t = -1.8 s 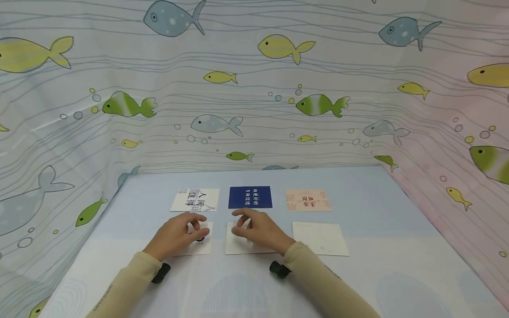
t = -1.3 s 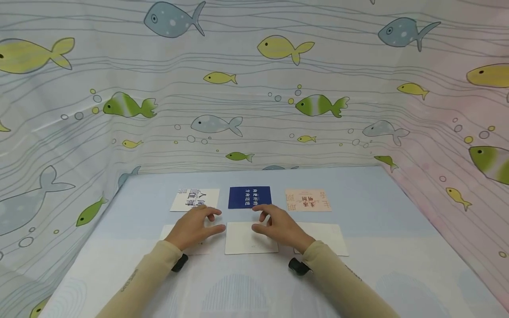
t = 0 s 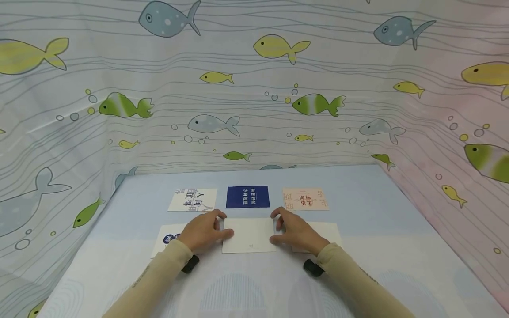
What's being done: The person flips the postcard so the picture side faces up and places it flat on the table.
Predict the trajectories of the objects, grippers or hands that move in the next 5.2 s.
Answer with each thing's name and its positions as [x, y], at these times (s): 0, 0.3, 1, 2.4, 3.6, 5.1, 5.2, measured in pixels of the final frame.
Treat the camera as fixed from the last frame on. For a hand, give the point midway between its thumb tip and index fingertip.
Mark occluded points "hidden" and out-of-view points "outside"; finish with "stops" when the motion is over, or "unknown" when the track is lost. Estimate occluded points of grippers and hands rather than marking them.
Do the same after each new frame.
left hand: [225, 228] [222, 227] [220, 226] [223, 223] [225, 240] stops
right hand: [267, 230] [267, 230] [266, 224] [265, 219] [265, 240] stops

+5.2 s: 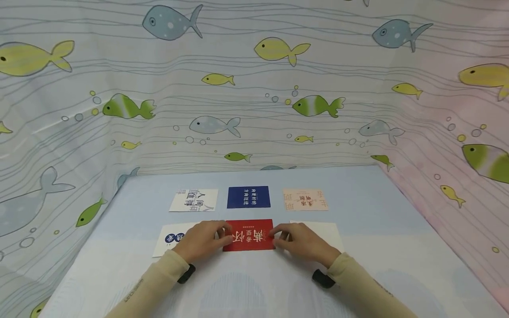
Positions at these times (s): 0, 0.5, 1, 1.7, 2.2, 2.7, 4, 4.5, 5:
postcard with pinkish front and white back: [317, 236] [317, 236] [317, 236] [317, 236] [317, 236] [317, 236] [318, 232] [317, 229] [317, 222]
left hand: [229, 238] [244, 225] [260, 222] [288, 225] [293, 229] [294, 232] [292, 223] [294, 221] [296, 215]
right hand: [268, 241] [277, 231] [291, 226] [317, 224] [331, 223] [331, 233] [334, 222] [333, 221] [335, 216]

